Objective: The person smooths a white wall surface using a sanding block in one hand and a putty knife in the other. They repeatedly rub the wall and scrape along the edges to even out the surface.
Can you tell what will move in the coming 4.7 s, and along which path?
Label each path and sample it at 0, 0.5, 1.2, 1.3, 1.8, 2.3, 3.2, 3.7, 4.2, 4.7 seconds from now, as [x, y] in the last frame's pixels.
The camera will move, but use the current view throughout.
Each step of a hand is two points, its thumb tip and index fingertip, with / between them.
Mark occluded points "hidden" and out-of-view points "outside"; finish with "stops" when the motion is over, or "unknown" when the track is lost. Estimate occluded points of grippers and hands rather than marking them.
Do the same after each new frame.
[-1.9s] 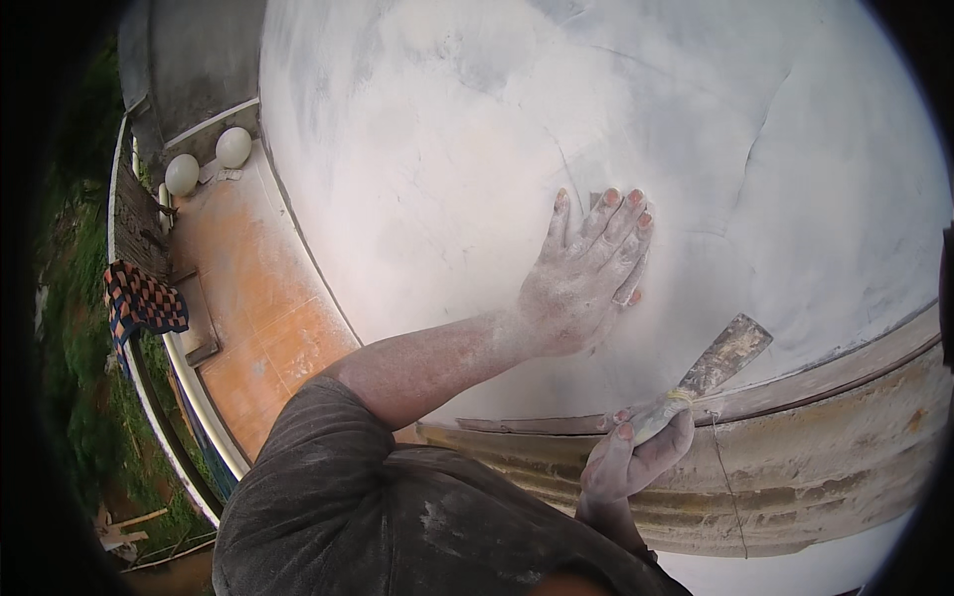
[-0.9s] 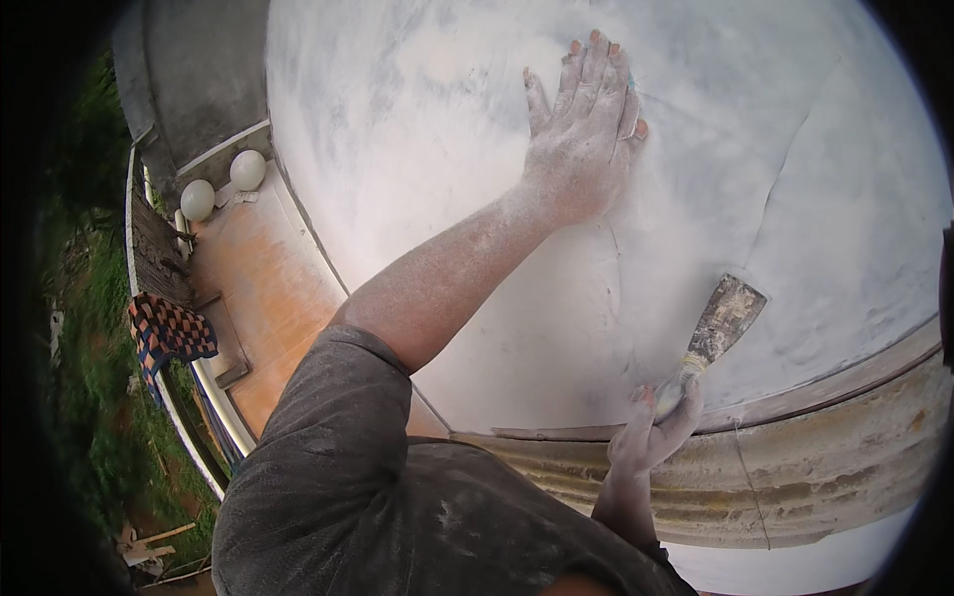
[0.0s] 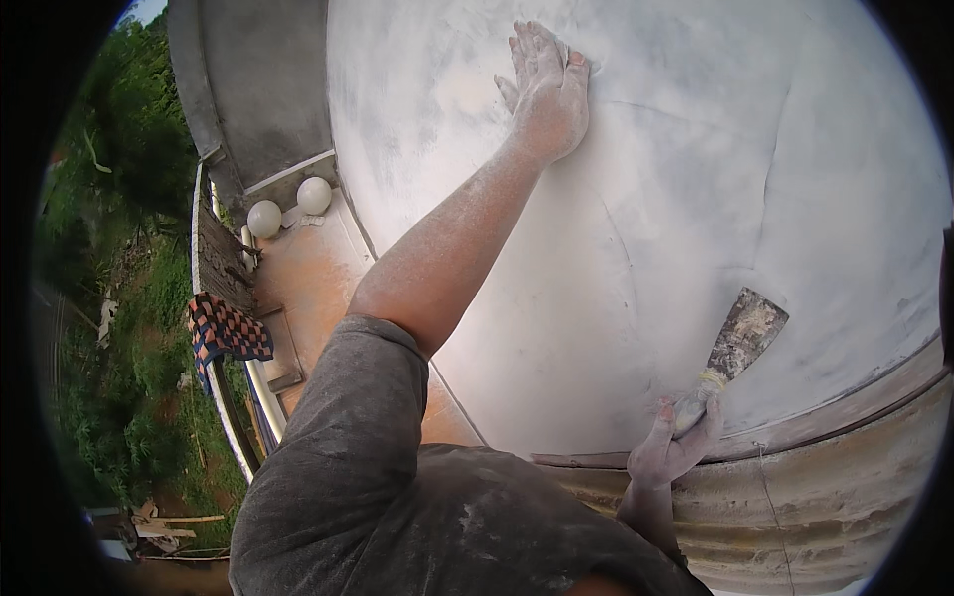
reddish sandpaper piece: [560, 63] [626, 181] [570, 81] [644, 205] [593, 125] [547, 66] [625, 195] [564, 98] [499, 62] [594, 160]
left hand: [593, 93]/[547, 52] [642, 176]/[604, 113] [602, 87]/[551, 47] [654, 178]/[621, 104] [619, 147]/[586, 84] [583, 93]/[538, 51] [645, 195]/[624, 124] [583, 111]/[553, 63] [535, 73]/[508, 48] [594, 147]/[580, 86]

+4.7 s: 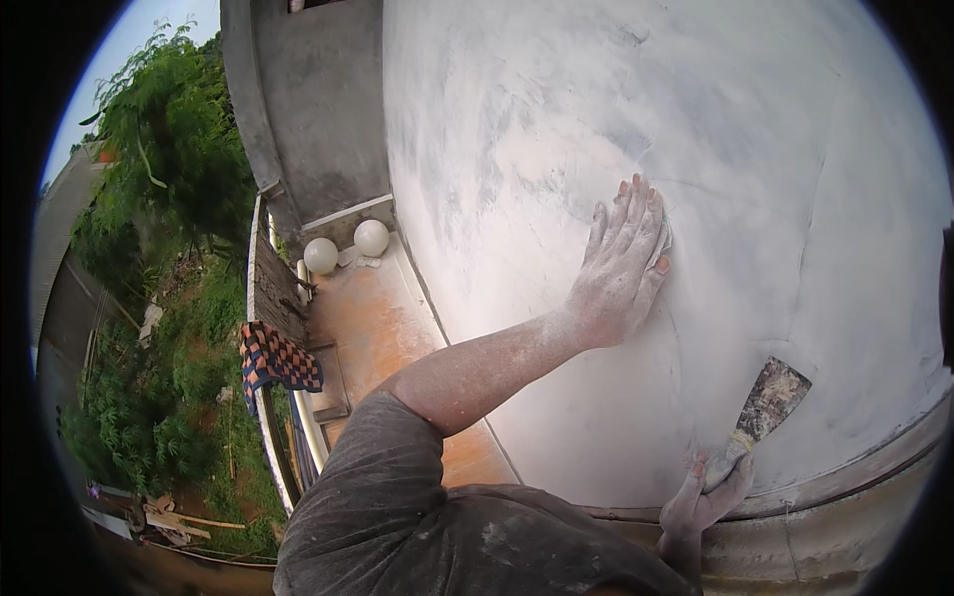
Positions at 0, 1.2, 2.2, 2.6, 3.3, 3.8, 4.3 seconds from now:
metal putty knife: [751, 426] [508, 356] [493, 314] [487, 285] [507, 204] [516, 203] [515, 212]
reddish sandpaper piece: [644, 232] [499, 389] [621, 404] [715, 273] [652, 181] [673, 256] [667, 233]
left hand: [644, 220]/[630, 159] [495, 349]/[518, 367] [489, 336]/[498, 306] [499, 304]/[506, 286] [511, 214]/[534, 215] [520, 213]/[539, 218] [524, 218]/[539, 228]
right hand: [696, 469]/[741, 459] [510, 410]/[523, 384] [606, 409]/[624, 385] [706, 308]/[696, 263] [648, 236]/[640, 198] [666, 287]/[636, 227] [666, 244]/[643, 190]

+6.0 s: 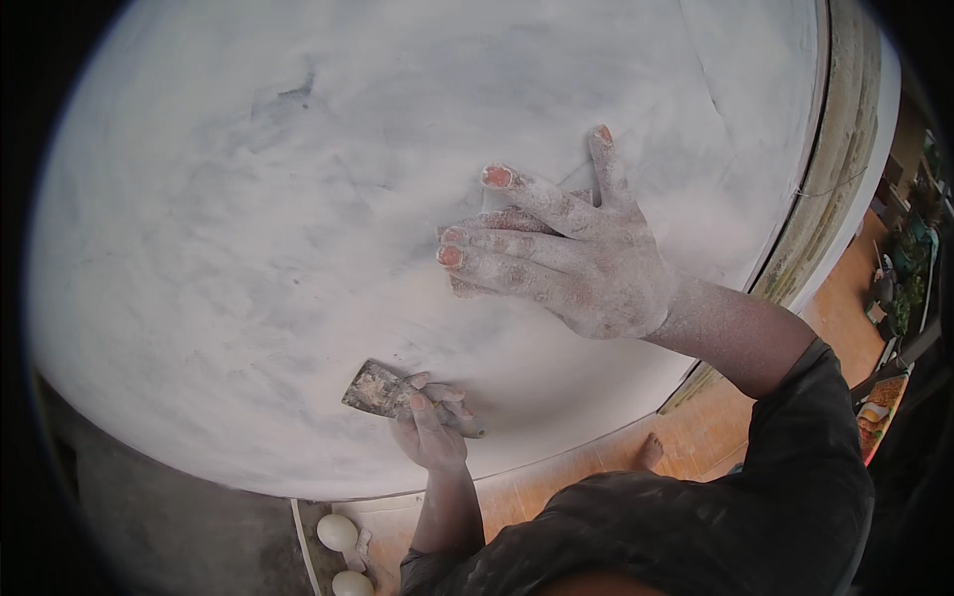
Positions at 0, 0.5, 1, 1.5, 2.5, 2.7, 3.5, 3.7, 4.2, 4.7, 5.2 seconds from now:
reddish sandpaper piece: [514, 238] [496, 245] [575, 274] [628, 304] [557, 276] [591, 278] [539, 248] [641, 272] [616, 267] [607, 251] [491, 228]
left hand: [411, 396]/[422, 375] [412, 395]/[424, 378] [407, 400]/[422, 379] [404, 401]/[414, 382] [397, 409]/[409, 387] [398, 409]/[410, 387] [403, 407]/[415, 387] [401, 409]/[417, 385] [403, 407]/[417, 388] [406, 402]/[419, 385] [413, 404]/[423, 384]
right hand: [537, 270]/[476, 254] [555, 287]/[506, 272] [568, 300]/[540, 283] [602, 314]/[577, 290] [553, 313]/[504, 297] [566, 312]/[536, 284] [560, 301]/[525, 274] [608, 287]/[579, 259] [602, 295]/[564, 272] [601, 280]/[563, 266] [585, 286]/[538, 274]

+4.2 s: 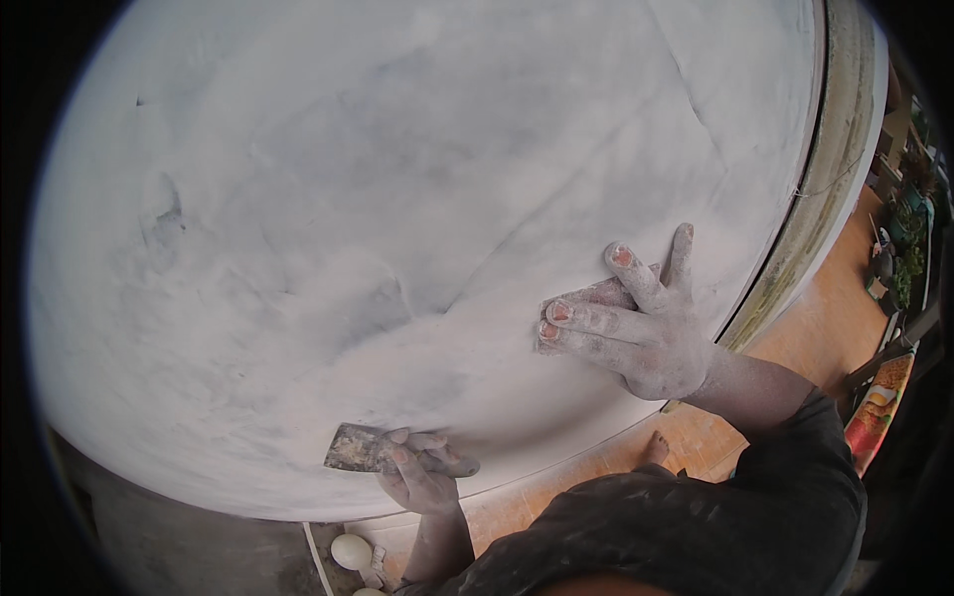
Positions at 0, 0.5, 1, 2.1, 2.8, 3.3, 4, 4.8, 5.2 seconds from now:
metal putty knife: [385, 453] [388, 449] [391, 450] [403, 445] [411, 444] [412, 444] [415, 436] [421, 432] [425, 430]
reddish sandpaper piece: [593, 305] [584, 285] [454, 273] [639, 283] [569, 283] [517, 300] [544, 327] [441, 305] [466, 313]
left hand: [389, 451]/[402, 430] [392, 446]/[404, 426] [399, 448]/[408, 426] [410, 449]/[424, 425] [420, 443]/[435, 421] [423, 445]/[438, 420] [423, 437]/[441, 417] [423, 430]/[446, 413] [430, 430]/[452, 413]
right hand: [580, 336]/[535, 317] [580, 317]/[535, 307] [561, 328]/[509, 320] [623, 297]/[584, 290] [575, 321]/[524, 313] [546, 334]/[482, 336] [535, 349]/[478, 331] [473, 349]/[404, 342] [485, 348]/[422, 343]

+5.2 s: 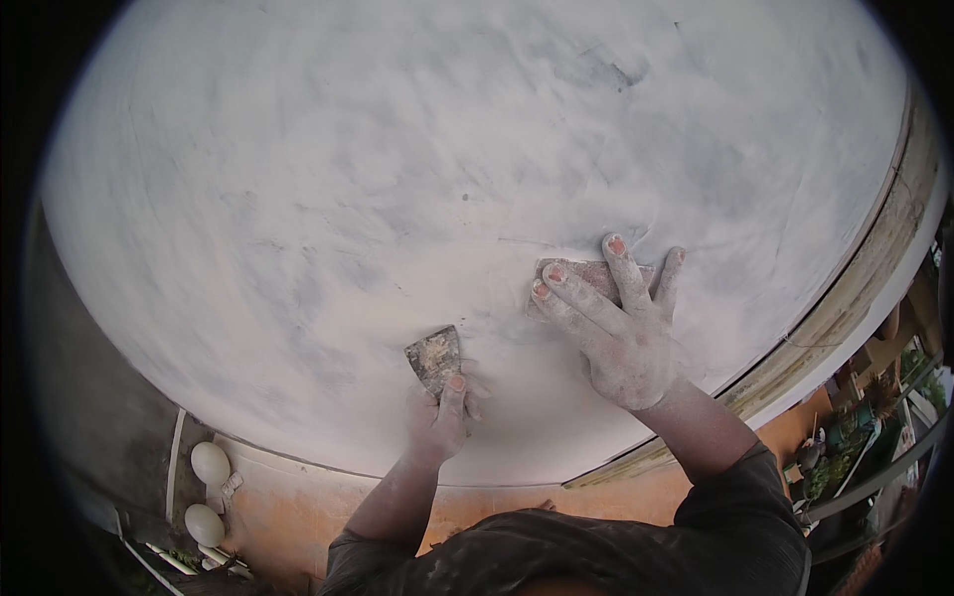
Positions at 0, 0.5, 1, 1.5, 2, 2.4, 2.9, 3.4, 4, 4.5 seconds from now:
metal putty knife: [443, 372] [449, 375] [450, 377] [445, 378] [429, 379] [423, 379] stops
reddish sandpaper piece: [590, 285] [618, 309] [581, 285] [529, 252] [551, 289] [603, 322] [580, 291] [607, 311] [677, 340] [683, 340]
left hand: [453, 373]/[472, 370] [456, 377]/[481, 379] [457, 379]/[484, 398] [457, 382]/[483, 393] [445, 381]/[459, 376] [438, 383]/[450, 371] [431, 382]/[445, 368] [431, 380]/[442, 366] stops
right hand: [581, 318]/[542, 288] [592, 315]/[551, 283] [568, 315]/[529, 288] [549, 304]/[494, 285] [564, 355]/[548, 323] [562, 380]/[570, 332] [554, 378]/[571, 315] [578, 372]/[585, 319] [618, 369]/[643, 311] [631, 368]/[659, 320]

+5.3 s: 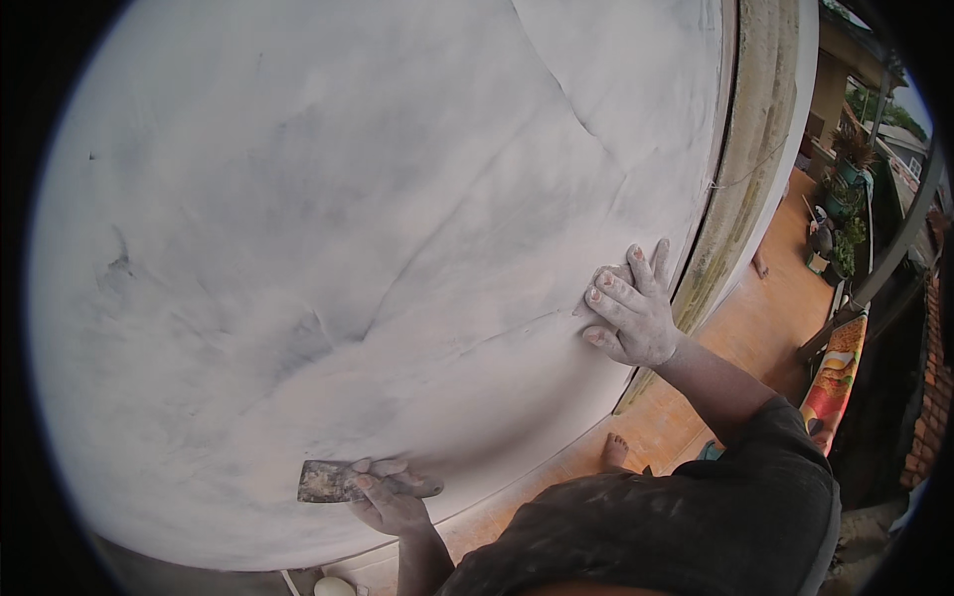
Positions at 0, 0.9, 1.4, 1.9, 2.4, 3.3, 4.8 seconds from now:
metal putty knife: [358, 483] [358, 480] [474, 446] [450, 357] [464, 347] [307, 494] [295, 498]
reddish sandpaper piece: [608, 288] [603, 273] [507, 272] [494, 280] [476, 285] [475, 257] [599, 194]
left hand: [355, 479]/[363, 458] [352, 478]/[356, 458] [483, 436]/[487, 403] [446, 359]/[453, 301] [446, 361]/[442, 305] [288, 493]/[287, 456] [267, 493]/[283, 464]
right hand: [562, 341]/[544, 279] [577, 327]/[550, 271] [516, 360]/[469, 285] [574, 411]/[549, 367] [562, 390]/[543, 341] [461, 387]/[445, 283] [549, 345]/[601, 234]

